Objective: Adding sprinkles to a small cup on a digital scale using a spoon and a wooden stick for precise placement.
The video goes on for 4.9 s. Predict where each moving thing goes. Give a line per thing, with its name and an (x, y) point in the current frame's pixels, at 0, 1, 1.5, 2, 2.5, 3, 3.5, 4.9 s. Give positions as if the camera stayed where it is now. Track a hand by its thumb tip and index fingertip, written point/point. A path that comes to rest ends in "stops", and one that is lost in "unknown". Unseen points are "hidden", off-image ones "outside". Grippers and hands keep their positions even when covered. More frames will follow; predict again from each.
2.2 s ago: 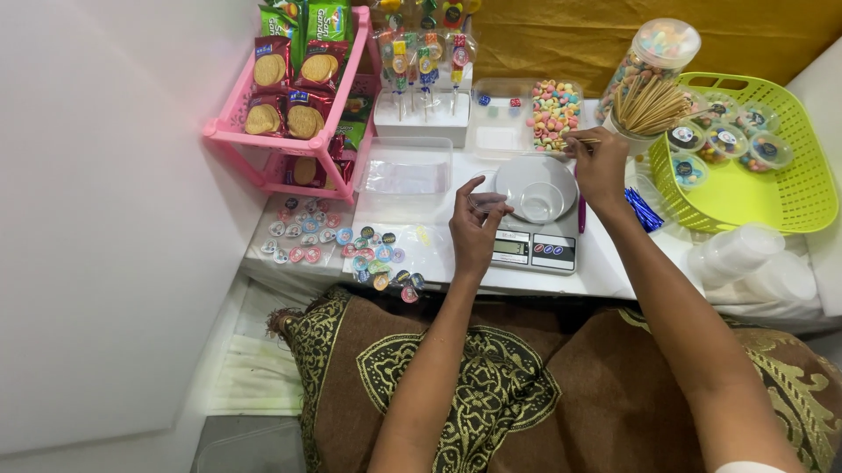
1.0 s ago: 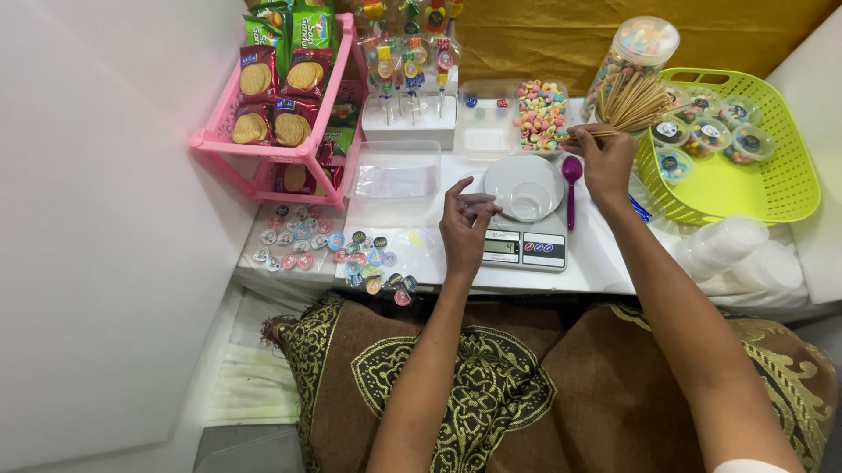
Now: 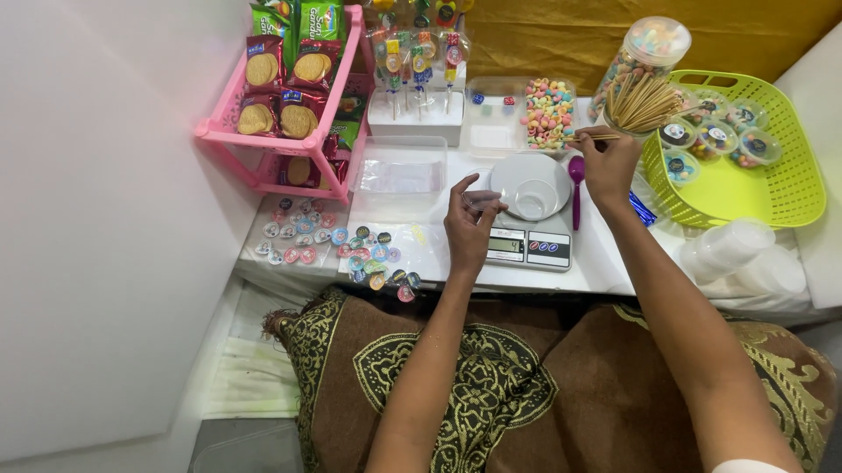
thin wooden stick: (595, 138) (573, 143) (613, 148) (620, 153) (577, 120) (568, 124) (610, 132) (567, 131)
left hand: (497, 202)/(478, 174) (496, 202)/(475, 175) (495, 202)/(476, 175) (498, 199)/(483, 179) (477, 198)/(469, 171) (489, 193)/(466, 172) stops
right hand: (584, 138)/(575, 134) (562, 144)/(560, 140) (600, 142)/(598, 141) (594, 152)/(589, 150) (561, 124)/(556, 122) (553, 127)/(552, 128) (600, 125)/(593, 129) (552, 131)/(548, 131)

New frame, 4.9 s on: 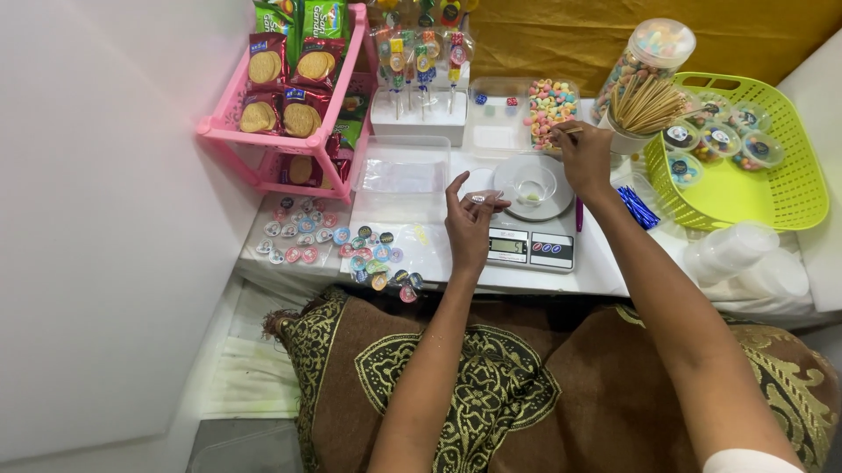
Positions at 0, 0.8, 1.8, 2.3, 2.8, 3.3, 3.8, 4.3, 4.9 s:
thin wooden stick: (571, 131) (584, 128) (580, 126) (595, 133) (569, 132) (585, 155) (607, 135) (591, 130) (596, 122)
right hand: (556, 131)/(552, 131) (566, 127)/(562, 129) (566, 126)/(560, 127) (580, 128)/(575, 128) (559, 130)/(555, 132) (570, 148)/(568, 152) (591, 131)/(586, 136) (581, 131)/(576, 133) (583, 126)/(582, 132)

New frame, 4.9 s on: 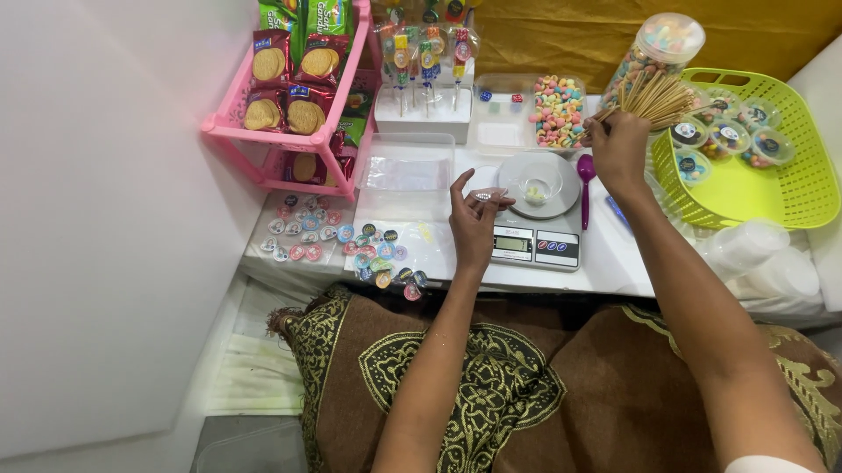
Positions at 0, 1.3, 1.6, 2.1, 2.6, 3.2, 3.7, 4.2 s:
thin wooden stick: (601, 118) (599, 128) (599, 127) (612, 127) (592, 161) (598, 125) (597, 123) (595, 133)
right hand: (589, 122)/(587, 129) (590, 133)/(590, 129) (591, 134)/(591, 131) (599, 132)/(600, 131) (575, 162)/(577, 161) (587, 126)/(589, 129) (586, 125)/(586, 129) (585, 130)/(582, 137)

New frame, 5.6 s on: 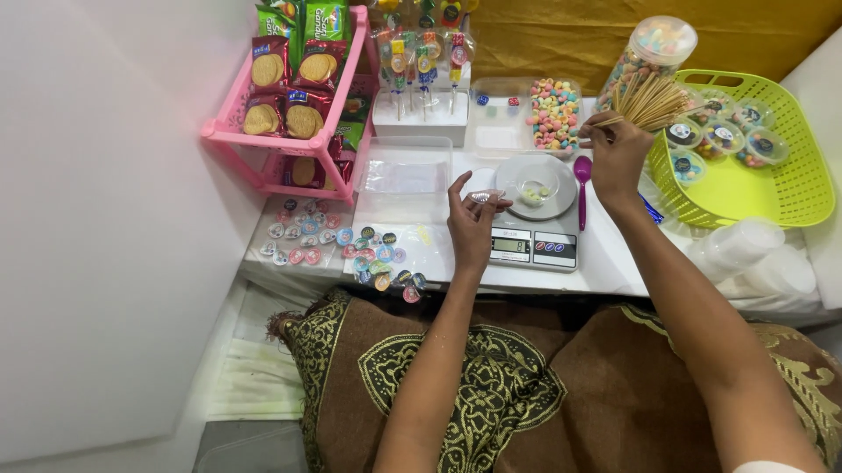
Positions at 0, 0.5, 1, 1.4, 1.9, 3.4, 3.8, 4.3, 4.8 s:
thin wooden stick: (601, 124) (591, 121) (600, 121) (612, 122) (587, 166) (594, 127) (594, 121) (595, 119) (610, 127)
right hand: (586, 123)/(582, 128) (570, 123)/(574, 125) (583, 118)/(582, 124) (600, 115)/(598, 121) (571, 160)/(569, 166) (580, 123)/(582, 124) (579, 119)/(581, 119) (581, 120)/(580, 121) (592, 117)/(592, 120)

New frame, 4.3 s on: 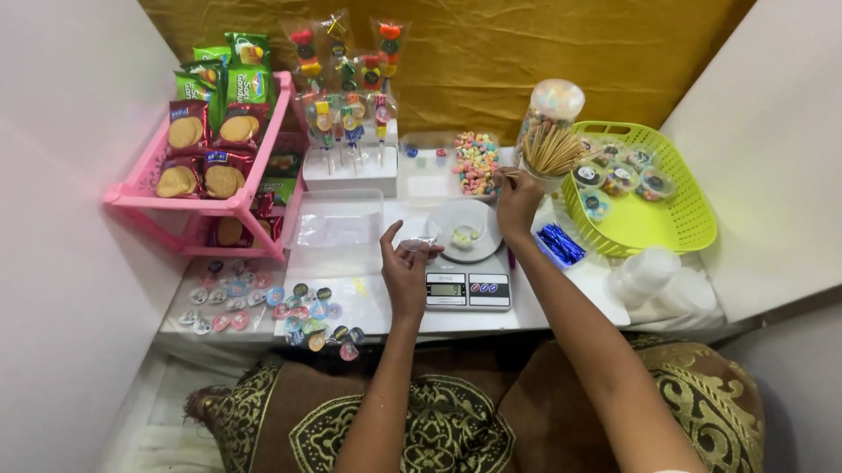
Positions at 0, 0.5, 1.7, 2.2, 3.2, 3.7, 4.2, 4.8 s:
thin wooden stick: (507, 175) (519, 181) (511, 178) (510, 182) (510, 184) (513, 183) (513, 185) (496, 203)
right hand: (495, 175)/(494, 176) (502, 173)/(503, 176) (499, 172)/(500, 166) (498, 178)/(500, 171) (499, 182)/(497, 180) (498, 181)/(497, 182) (499, 181)/(496, 180) (502, 211)/(500, 198)

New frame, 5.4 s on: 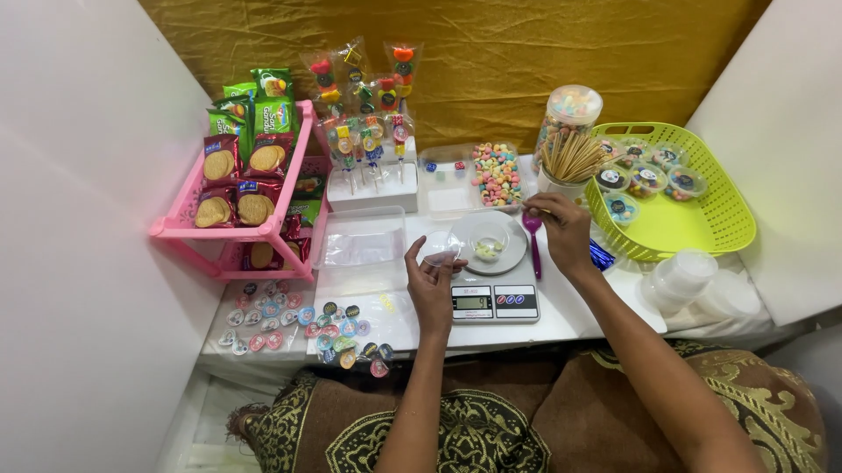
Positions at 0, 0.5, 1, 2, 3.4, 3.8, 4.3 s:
thin wooden stick: (537, 210) (542, 206) (538, 202) stops
right hand: (532, 206)/(524, 203) (538, 200)/(527, 201) (531, 197)/(522, 199) (539, 192)/(527, 191) (546, 190)/(531, 191) (540, 190)/(526, 191) (535, 192)/(528, 194)

